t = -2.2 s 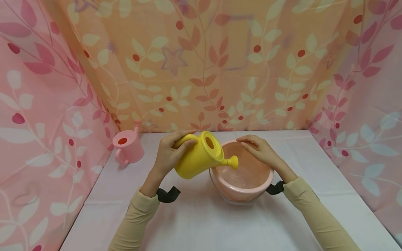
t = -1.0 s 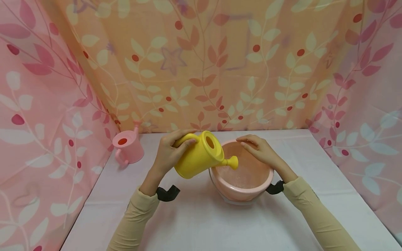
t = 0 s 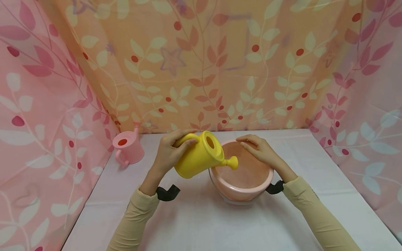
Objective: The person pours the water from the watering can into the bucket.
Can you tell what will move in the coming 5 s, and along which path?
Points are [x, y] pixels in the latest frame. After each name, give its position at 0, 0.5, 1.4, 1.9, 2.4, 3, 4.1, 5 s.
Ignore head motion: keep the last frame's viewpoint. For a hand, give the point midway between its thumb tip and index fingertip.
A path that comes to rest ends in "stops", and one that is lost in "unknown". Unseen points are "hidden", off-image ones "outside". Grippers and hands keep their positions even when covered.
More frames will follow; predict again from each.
left hand: [194, 138] [195, 138] [197, 137] [200, 137] [201, 137] [201, 138] [205, 137] [209, 137]

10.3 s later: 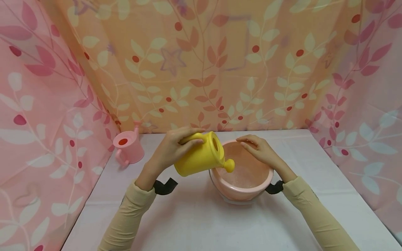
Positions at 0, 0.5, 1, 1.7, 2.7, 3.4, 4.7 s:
left hand: [202, 139] [202, 139] [202, 140] [202, 140] [204, 138] [206, 138] [211, 137]

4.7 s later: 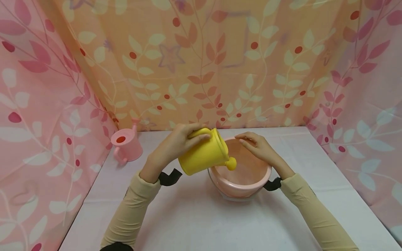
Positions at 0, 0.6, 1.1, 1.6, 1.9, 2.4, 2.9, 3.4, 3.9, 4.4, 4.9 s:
yellow watering can: [203, 153] [203, 152] [202, 152] [200, 154] [198, 155] [194, 158] [192, 160] [191, 161] [191, 163] [197, 179] [192, 168]
left hand: [210, 135] [210, 135] [209, 134] [206, 137] [200, 138] [191, 142] [182, 147] [177, 150] [173, 156] [179, 162] [171, 160]

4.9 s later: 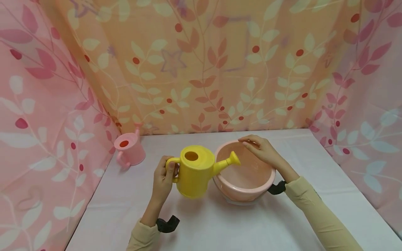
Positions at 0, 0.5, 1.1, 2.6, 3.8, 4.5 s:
yellow watering can: [195, 172] [190, 168] [180, 161] [160, 152] [158, 147] [158, 147]
left hand: [174, 163] [170, 165] [163, 167] [152, 159] stops

